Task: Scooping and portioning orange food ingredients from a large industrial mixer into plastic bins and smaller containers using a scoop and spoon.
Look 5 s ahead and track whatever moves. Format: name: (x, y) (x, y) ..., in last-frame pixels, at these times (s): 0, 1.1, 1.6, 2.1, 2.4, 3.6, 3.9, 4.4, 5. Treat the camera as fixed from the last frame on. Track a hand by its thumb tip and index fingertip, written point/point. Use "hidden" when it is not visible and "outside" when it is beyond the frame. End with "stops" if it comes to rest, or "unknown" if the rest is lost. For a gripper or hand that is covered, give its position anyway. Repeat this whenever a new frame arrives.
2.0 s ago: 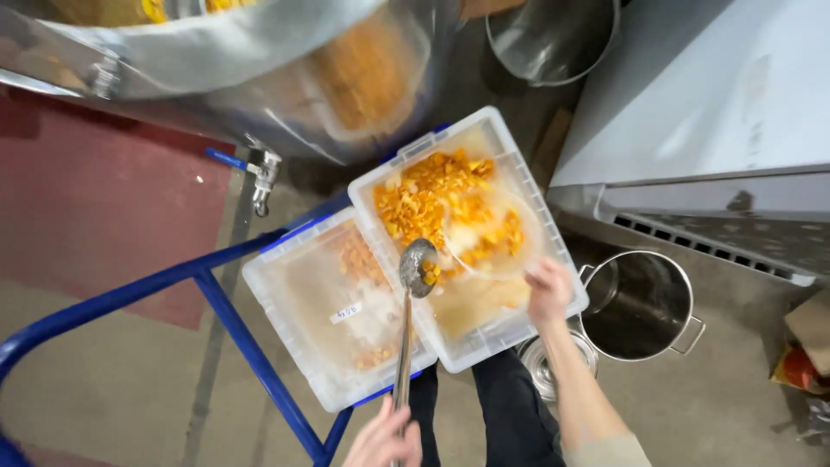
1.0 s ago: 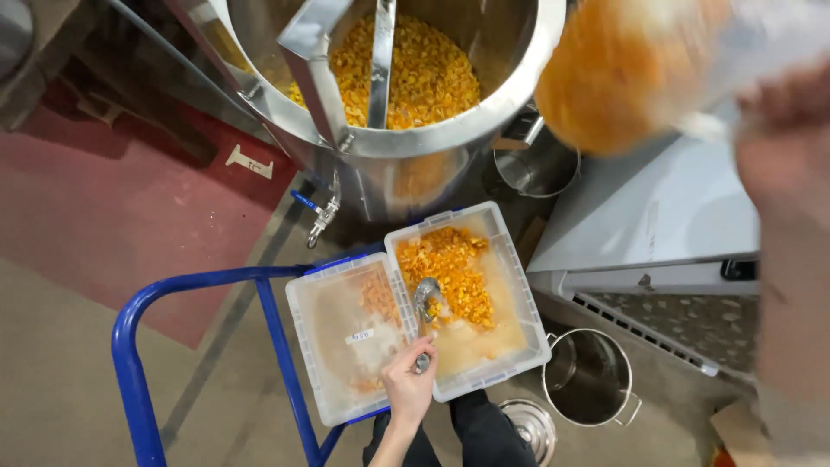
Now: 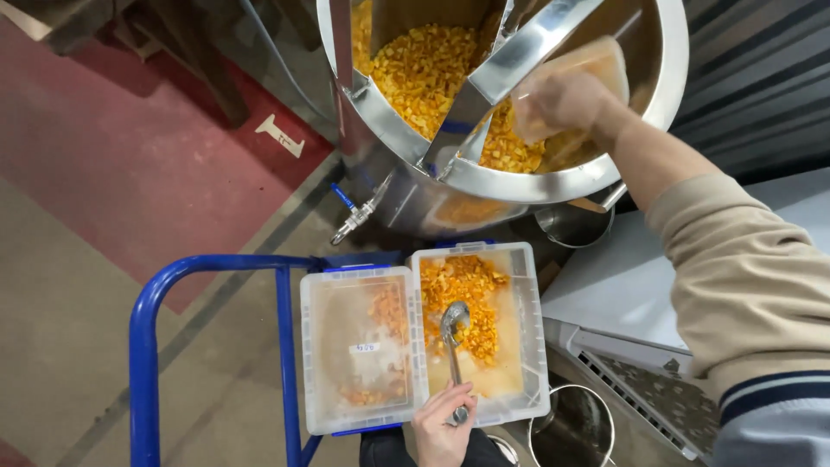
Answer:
clear plastic measuring jug: (571, 88) (575, 102) (638, 79) (589, 276) (571, 348) (490, 345) (492, 305) (485, 289) (477, 289)
long metal spoon: (453, 359) (459, 360) (463, 360) (475, 357) (475, 352) (464, 339) (454, 337) (442, 345) (430, 354)
left hand: (471, 399)/(472, 410) (477, 400)/(477, 409) (475, 402)/(475, 410) (473, 397)/(475, 408) (475, 397)/(474, 408) (463, 395)/(459, 415) (453, 391)/(451, 410) (440, 407)/(433, 431) (420, 428)/(411, 431)
right hand: (540, 97)/(550, 109) (627, 91)/(623, 95) (715, 105)/(711, 125) unknown

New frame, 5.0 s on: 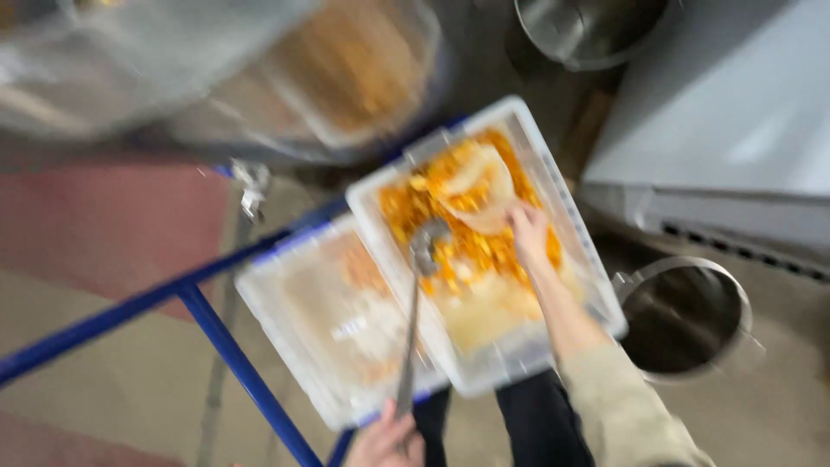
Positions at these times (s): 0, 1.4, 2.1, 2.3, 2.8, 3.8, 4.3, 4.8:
clear plastic measuring jug: (476, 188) (635, 321) hidden hidden outside outside outside outside
long metal spoon: (412, 322) (420, 420) (377, 418) (366, 412) (331, 412) (366, 410) (354, 401) (354, 384)
left hand: (418, 432)/(405, 440) outside (390, 466)/outside (387, 462)/outside (373, 466)/outside outside (404, 464)/outside (401, 446)/outside
right hand: (507, 205)/(503, 213) (758, 424)/(745, 445) unknown

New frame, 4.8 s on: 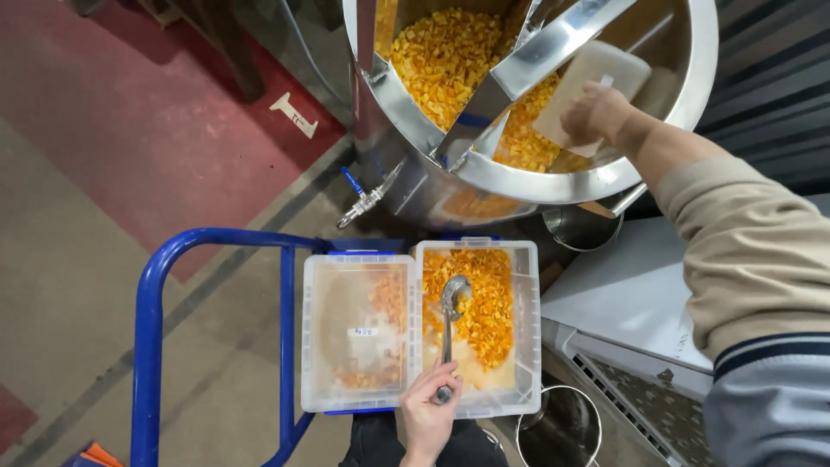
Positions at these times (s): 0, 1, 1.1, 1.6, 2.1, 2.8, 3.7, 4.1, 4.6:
clear plastic measuring jug: (591, 93) (599, 91) (605, 88) (652, 77) (544, 250) (476, 362) (488, 284) (481, 274) (493, 317)
long metal spoon: (447, 337) (454, 340) (456, 340) (470, 352) (472, 343) (474, 331) (414, 351) (396, 354) (441, 348)
left hand: (461, 379)/(459, 389) (461, 384)/(459, 395) (462, 385)/(460, 397) (466, 391)/(463, 404) (459, 382)/(455, 392) (470, 379)/(466, 388) (396, 420)/(385, 403) (372, 416)/(367, 432) (415, 415)/(412, 411)
right hand: (568, 147)/(585, 129) (632, 80)/(634, 95) (655, 77)/(650, 87) (720, 116)/(712, 139) unknown

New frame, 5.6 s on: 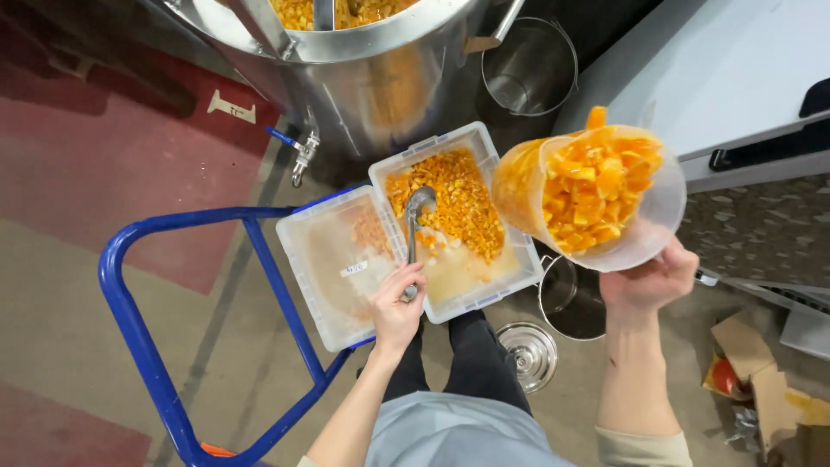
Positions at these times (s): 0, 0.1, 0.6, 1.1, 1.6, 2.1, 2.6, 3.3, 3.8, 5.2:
clear plastic measuring jug: (586, 195) (566, 194) (550, 205) (538, 197) outside outside outside outside outside outside
long metal spoon: (412, 241) (410, 239) (399, 246) (405, 242) (397, 230) (383, 231) (388, 218) (390, 231) (387, 233) (408, 231)
left hand: (424, 279)/(424, 285) (422, 281)/(422, 288) (412, 283)/(411, 293) (413, 279)/(412, 286) (406, 266)/(407, 275) (399, 268)/(402, 274) (412, 257)/(415, 262) (417, 265)/(418, 270) (417, 267)/(419, 272) (423, 268)/(424, 278)
right hand: (670, 240)/(647, 239) (644, 237)/(624, 243) (619, 251)/(606, 256) (606, 241)/(596, 250) outside outside outside outside outside outside

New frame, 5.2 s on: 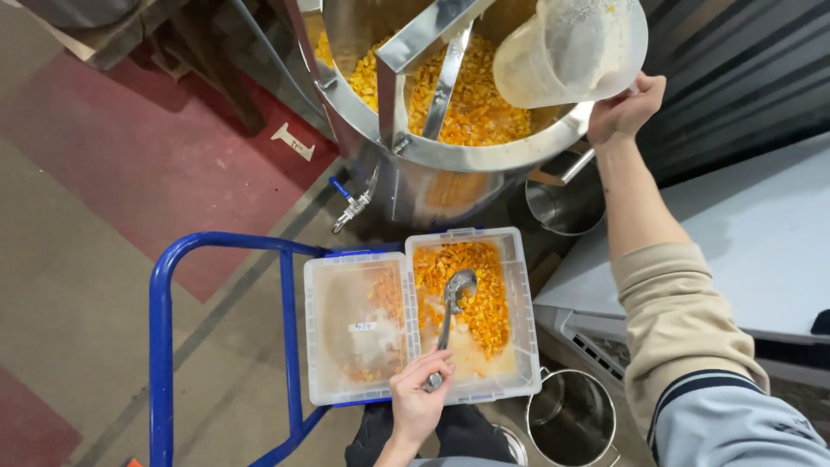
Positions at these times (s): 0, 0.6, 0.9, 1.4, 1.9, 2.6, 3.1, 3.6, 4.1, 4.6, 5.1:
clear plastic measuring jug: (571, 49) (659, 177) (540, 310) (484, 319) (463, 323) (433, 322) (434, 320) (446, 338) (488, 362) (587, 338) (577, 308)
long metal spoon: (446, 327) (451, 314) (445, 306) (439, 302) (437, 294) (425, 297) (423, 297) (433, 293) (433, 319) (418, 325) (412, 320)
left hand: (451, 366)/(450, 376) (451, 354)/(451, 364) (446, 345)/(445, 354) (442, 346)/(440, 354) (435, 337)/(432, 344) (422, 341)/(420, 350) (416, 337)/(411, 348) (421, 338)/(418, 351) (420, 352)/(417, 362) (414, 347)/(413, 350) (413, 345)/(412, 348)
right hand: (634, 75)/(634, 97) (743, 227)/(711, 169) (580, 354)/(571, 358) (460, 342)/(462, 343) (443, 324)/(452, 334) (418, 321)/(426, 332) (424, 330)/(434, 334) (473, 363)/(475, 370) (533, 404)/(531, 412) (644, 426)/(631, 443) (638, 384)/(626, 400)

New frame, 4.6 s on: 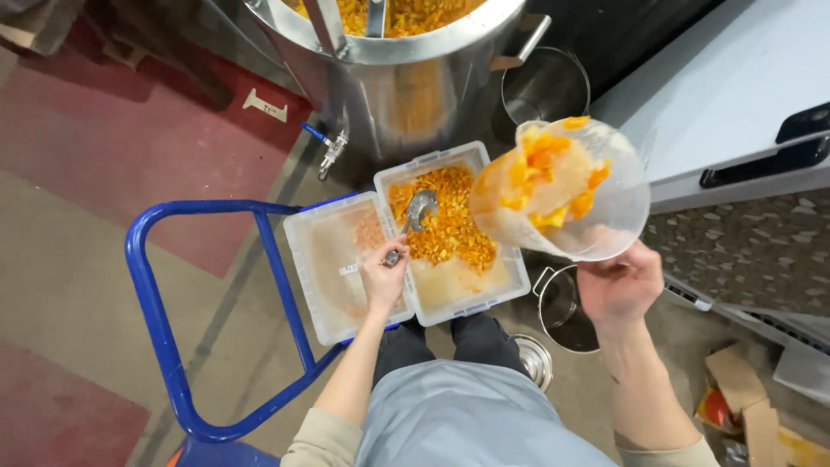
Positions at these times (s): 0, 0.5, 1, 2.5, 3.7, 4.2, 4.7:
clear plastic measuring jug: (560, 189) (549, 167) outside outside outside outside outside
long metal spoon: (409, 228) (402, 224) (408, 208) (410, 220) stops
left hand: (409, 250)/(409, 252) (408, 248)/(407, 249) (413, 235)/(415, 234) (423, 252)/(426, 250) stops
right hand: (623, 254)/(614, 273) (615, 221)/(607, 239) outside (463, 0)/outside outside outside outside

